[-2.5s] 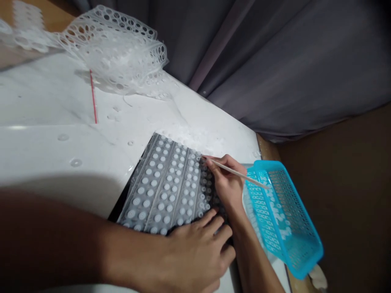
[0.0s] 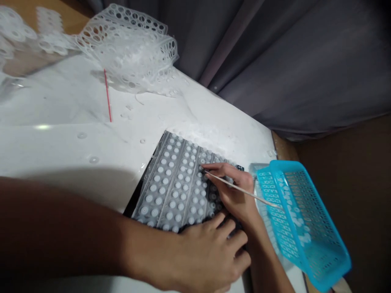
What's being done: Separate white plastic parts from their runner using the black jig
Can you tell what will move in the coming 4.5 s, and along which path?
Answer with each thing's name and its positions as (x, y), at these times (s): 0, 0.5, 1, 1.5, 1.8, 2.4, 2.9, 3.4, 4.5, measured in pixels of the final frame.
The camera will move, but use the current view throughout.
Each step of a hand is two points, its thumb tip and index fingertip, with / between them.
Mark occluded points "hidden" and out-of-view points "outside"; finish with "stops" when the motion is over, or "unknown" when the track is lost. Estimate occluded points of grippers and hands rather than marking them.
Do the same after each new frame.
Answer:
thin flat white stick tool: (242, 190) (240, 185) (251, 185) (241, 205) (237, 205) (251, 193) (244, 214) (257, 187) (237, 211)
right hand: (211, 174)/(208, 180) (213, 169)/(211, 177) (218, 174)/(222, 183) (219, 180)/(210, 183) (220, 179)/(209, 180) (217, 182)/(219, 189) (219, 187)/(209, 193) (221, 173)/(227, 184) (214, 183)/(202, 191)

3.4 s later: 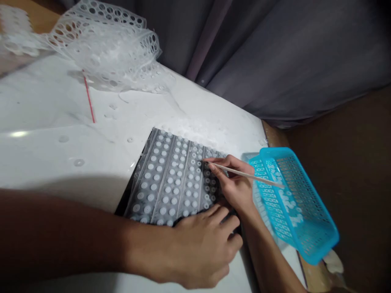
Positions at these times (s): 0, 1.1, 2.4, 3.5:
thin flat white stick tool: (244, 174) (227, 198) (242, 193) (235, 208)
left hand: (233, 259)/(229, 242) (231, 260)/(229, 242) (232, 249)/(228, 240) (235, 240)/(229, 237)
right hand: (210, 164)/(216, 174) (204, 175)/(192, 183) (208, 182)/(210, 189) (209, 182)/(203, 190)

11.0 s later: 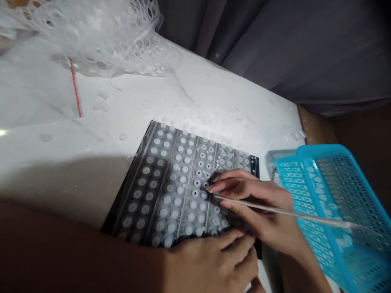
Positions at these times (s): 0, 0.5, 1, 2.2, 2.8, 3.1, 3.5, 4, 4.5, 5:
thin flat white stick tool: (278, 211) (277, 223) (263, 252) (256, 252) (272, 215) (263, 224) (250, 243) (240, 227) (283, 227) (267, 262)
left hand: (258, 274)/(254, 251) (257, 271)/(252, 257) (257, 276)/(242, 268) (256, 278)/(239, 271) (254, 290)/(250, 275) outside/(255, 287) outside/(244, 266) (232, 278)/(233, 264) outside outside/(231, 274)
right hand: (221, 200)/(226, 207) (224, 205)/(216, 213) (227, 216)/(209, 215) (214, 223)/(198, 224) (219, 204)/(223, 216) (220, 224)/(224, 236) (220, 224)/(206, 232) (215, 214)/(205, 220) (245, 223)/(245, 229) (220, 267)/(227, 263)

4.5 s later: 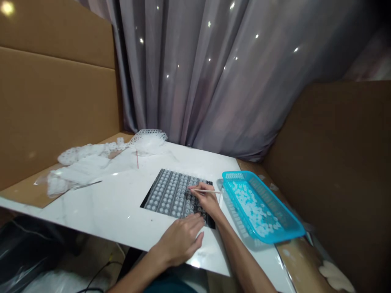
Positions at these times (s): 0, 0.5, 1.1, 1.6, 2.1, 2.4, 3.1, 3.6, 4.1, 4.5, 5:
thin flat white stick tool: (205, 191) (200, 202) (201, 196) (195, 202) (196, 203) (202, 199) (199, 203) (193, 203) (194, 207) (194, 214) (201, 199)
left hand: (202, 235)/(207, 227) (183, 232)/(192, 218) (185, 235)/(190, 215) (185, 234)/(189, 215) (183, 234)/(188, 215) (182, 234)/(189, 215) (182, 235)/(189, 216) (181, 235)/(189, 224) (181, 235)/(188, 225) (181, 233)/(189, 226) (179, 232)/(189, 224)
right hand: (192, 190)/(194, 196) (184, 204)/(188, 208) (184, 197)/(186, 202) (180, 204)/(181, 207) (181, 199)/(180, 203) (186, 200)/(189, 204) (183, 201)/(184, 207) (178, 206)/(182, 210) (178, 208)/(182, 213) (180, 211)/(177, 214) (183, 206)/(188, 209)

